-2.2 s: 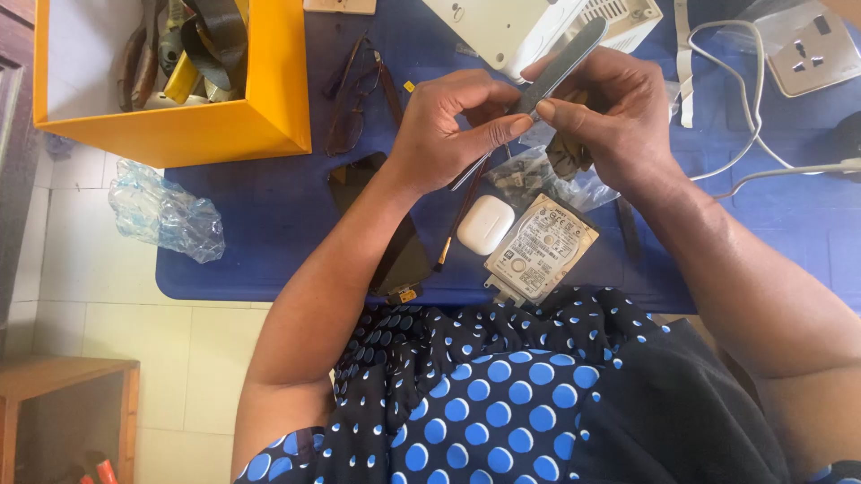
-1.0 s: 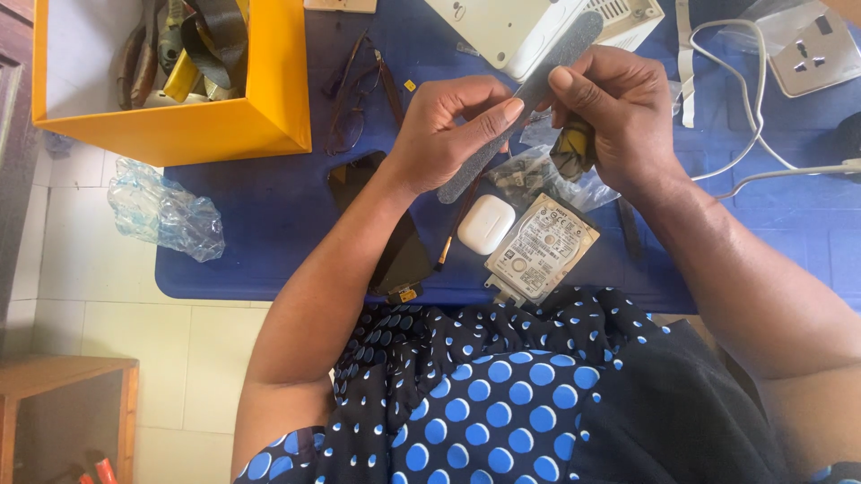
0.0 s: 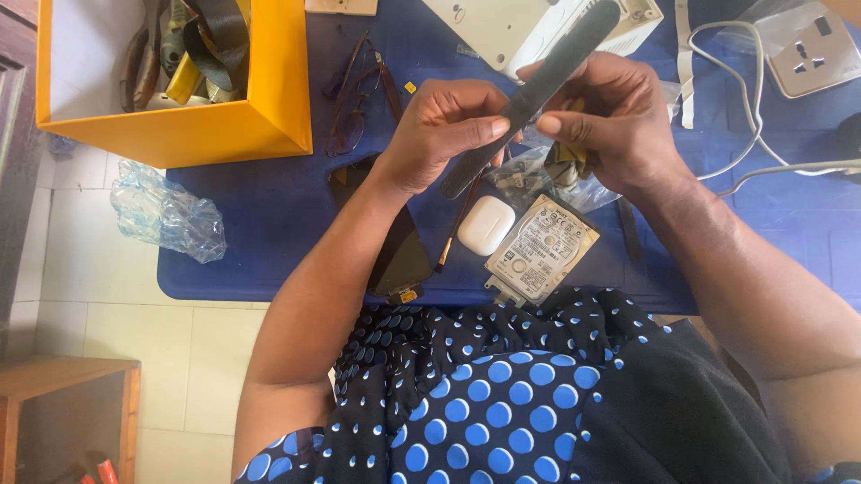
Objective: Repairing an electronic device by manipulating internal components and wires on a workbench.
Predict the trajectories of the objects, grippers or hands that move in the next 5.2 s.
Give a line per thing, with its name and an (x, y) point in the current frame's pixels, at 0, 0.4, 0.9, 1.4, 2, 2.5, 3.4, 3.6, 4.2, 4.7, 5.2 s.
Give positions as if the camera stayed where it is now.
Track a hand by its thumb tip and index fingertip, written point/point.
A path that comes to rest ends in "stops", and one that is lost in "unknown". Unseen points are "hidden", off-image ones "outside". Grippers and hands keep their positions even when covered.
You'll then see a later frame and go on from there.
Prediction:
grey emery nail file: (530, 98) (536, 112) (533, 114) (530, 115) (530, 115) (526, 113) (521, 115) (520, 115) (543, 91) (552, 90) (554, 91)
crumpled yellow and black cloth: (569, 153) (568, 158) (571, 158) (570, 158) (569, 157) (568, 158) (568, 159) (571, 154) (583, 139) stops
left hand: (503, 127)/(514, 132) (511, 136)/(521, 138) (522, 141)/(519, 137) (520, 142)/(518, 138) (521, 141)/(519, 138) (513, 132)/(527, 135) (512, 128)/(528, 137) (512, 127)/(526, 138) (504, 113)/(542, 130) (518, 133)/(528, 117) (523, 141)/(522, 114)
right hand: (544, 126)/(533, 81) (542, 128)/(534, 97) (549, 109)/(542, 99) (560, 102)/(543, 99) (551, 101)/(539, 105) (538, 115)/(542, 109) (546, 101)/(550, 112) (557, 90)/(561, 110) (592, 55)/(591, 92) (577, 73)/(565, 79) (597, 48)/(560, 70)

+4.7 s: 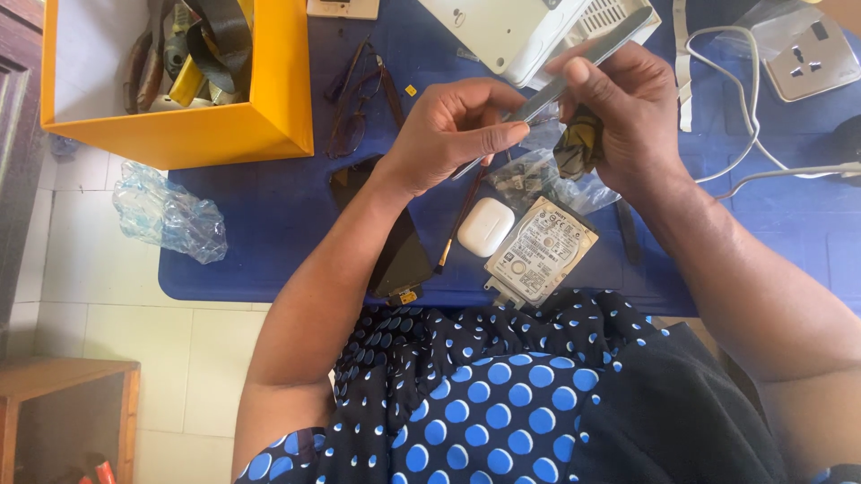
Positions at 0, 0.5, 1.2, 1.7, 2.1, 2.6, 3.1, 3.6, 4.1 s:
crumpled yellow and black cloth: (579, 145) (580, 143) (572, 151) (583, 137) (588, 130) (586, 132) (585, 130) (570, 149) (576, 144)
left hand: (519, 134)/(529, 118) (524, 141)/(523, 114) (526, 135)/(520, 121) (526, 136)/(518, 122) (519, 118)/(508, 108) (516, 119)/(504, 109) (521, 115)/(515, 108) (525, 115)/(516, 96) (525, 123)/(515, 109)
right hand: (577, 75)/(565, 80) (597, 50)/(561, 72) (560, 79)/(557, 95) (637, 28)/(570, 75) (644, 35)/(585, 67) (653, 37)/(579, 57) (657, 43)/(580, 50) (558, 83)/(553, 77) (617, 42)/(552, 82)

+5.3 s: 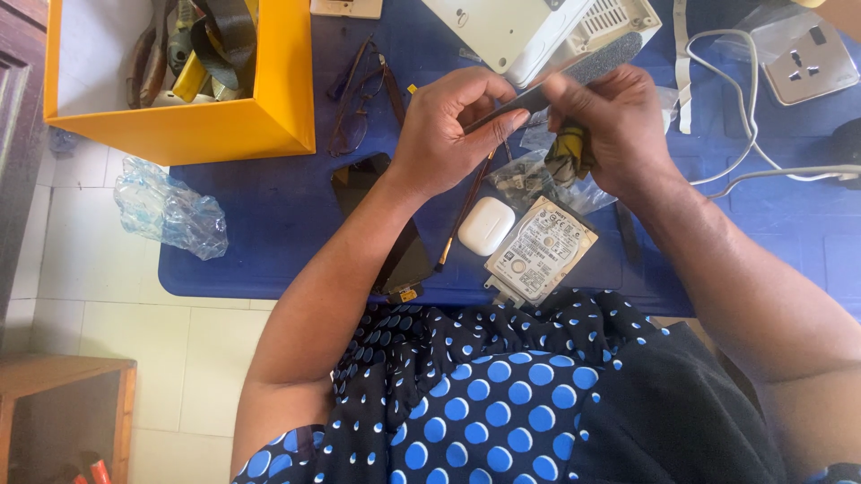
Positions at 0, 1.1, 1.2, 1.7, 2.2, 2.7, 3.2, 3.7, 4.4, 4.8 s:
crumpled yellow and black cloth: (569, 152) (567, 154) (566, 154) (567, 154) (573, 147) (570, 155) (571, 154) (570, 155) (582, 143) (588, 136)
right hand: (553, 89)/(549, 89) (542, 102)/(541, 101) (543, 102)/(540, 98) (544, 98)/(542, 91) (574, 72)/(557, 106) (561, 83)/(546, 96) (562, 105)/(551, 95) (551, 108)/(546, 93) (592, 56)/(576, 74) (651, 22)/(593, 54)

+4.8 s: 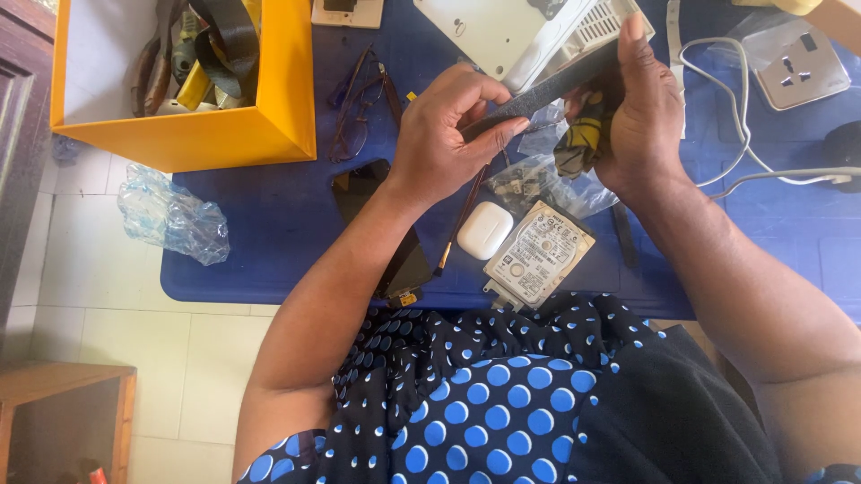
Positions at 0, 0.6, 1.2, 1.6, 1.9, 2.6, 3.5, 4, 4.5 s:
grey emery nail file: (549, 90) (548, 92) (565, 75) (575, 64) (565, 72) (556, 70) (557, 87) (553, 89) (549, 87)
crumpled yellow and black cloth: (581, 141) (563, 158) (573, 145) (579, 139) (574, 143) (567, 152) (564, 156) (568, 146) (561, 158)
left hand: (522, 124)/(506, 107) (524, 125)/(504, 112) (506, 106)/(511, 99) (492, 94)/(507, 88) (523, 121)/(513, 90) (520, 118)/(514, 96) (519, 133)/(517, 146) (521, 131)/(518, 145) (516, 130)/(510, 149)
right hand: (640, 30)/(585, 61) (538, 106)/(542, 114) (574, 71)/(580, 88) (587, 59)/(585, 71) (575, 65)/(575, 83) (551, 96)/(558, 93) (542, 101)/(545, 95) (584, 63)/(560, 100) (536, 113)/(542, 115)

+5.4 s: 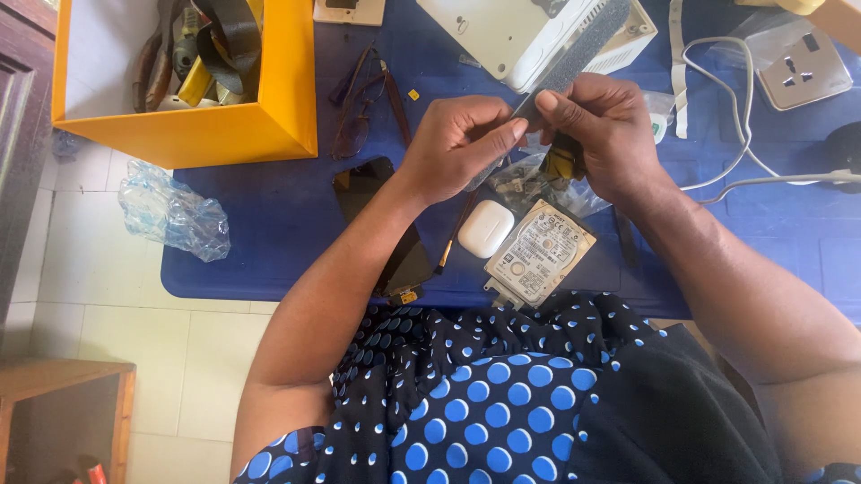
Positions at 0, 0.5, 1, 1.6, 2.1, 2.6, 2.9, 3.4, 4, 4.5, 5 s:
grey emery nail file: (548, 94) (549, 93) (549, 93) (547, 98) (543, 106) (528, 121) (528, 126) (525, 131) (525, 134) (524, 127) (544, 104)
crumpled yellow and black cloth: (562, 159) (563, 159) (564, 159) (567, 158) (572, 154) (571, 154) (572, 154) (578, 145) (577, 147) (565, 162) (575, 152)
left hand: (520, 128)/(509, 150) (512, 121)/(502, 152) (521, 135)/(508, 151) (518, 137)/(510, 152) (519, 144)/(497, 157) (521, 139)/(512, 158) (521, 145)/(499, 166) (519, 144)/(491, 169) (519, 149)/(485, 171) (519, 140)/(505, 164) (511, 135)/(504, 163)
right hand: (549, 106)/(551, 126) (551, 102)/(554, 126) (548, 104)/(553, 127) (552, 104)/(562, 124) (559, 98)/(568, 106) (564, 94)/(562, 110) (570, 94)/(568, 113) (597, 67)/(578, 91) (596, 66)/(583, 95) (552, 106)/(555, 119) (578, 78)/(581, 103)

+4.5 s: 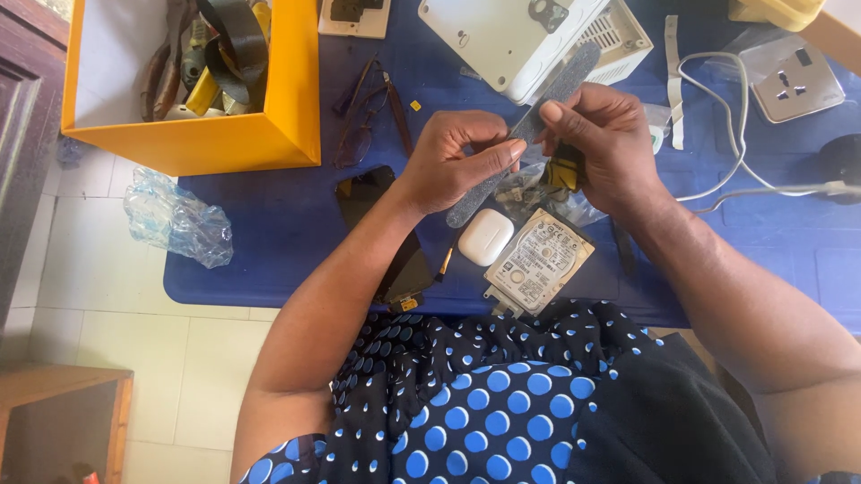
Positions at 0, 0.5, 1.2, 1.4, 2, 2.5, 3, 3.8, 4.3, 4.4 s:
grey emery nail file: (523, 134) (543, 112) (546, 98) (538, 90) (557, 83) (571, 75) (578, 65) (485, 7) (218, 16) (184, 4)
crumpled yellow and black cloth: (564, 169) (574, 159) (573, 162) (564, 168) (564, 169) (572, 162) (569, 160) (510, 128) (328, 79) (290, 79)
left hand: (519, 148)/(505, 171) (511, 143)/(504, 170) (509, 143)/(496, 166) (505, 135)/(497, 158) (512, 141)/(506, 159) (504, 137)/(498, 158) (506, 135)/(498, 157) (446, 94)/(455, 101) (234, 46)/outside (203, 44)/outside
right hand: (551, 115)/(554, 127) (577, 88)/(580, 111) (575, 98)/(566, 112) (551, 117)/(550, 112) (546, 116)/(552, 118) (558, 105)/(566, 108) (556, 103)/(562, 104) (472, 53)/(485, 63) outside outside/(212, 4)

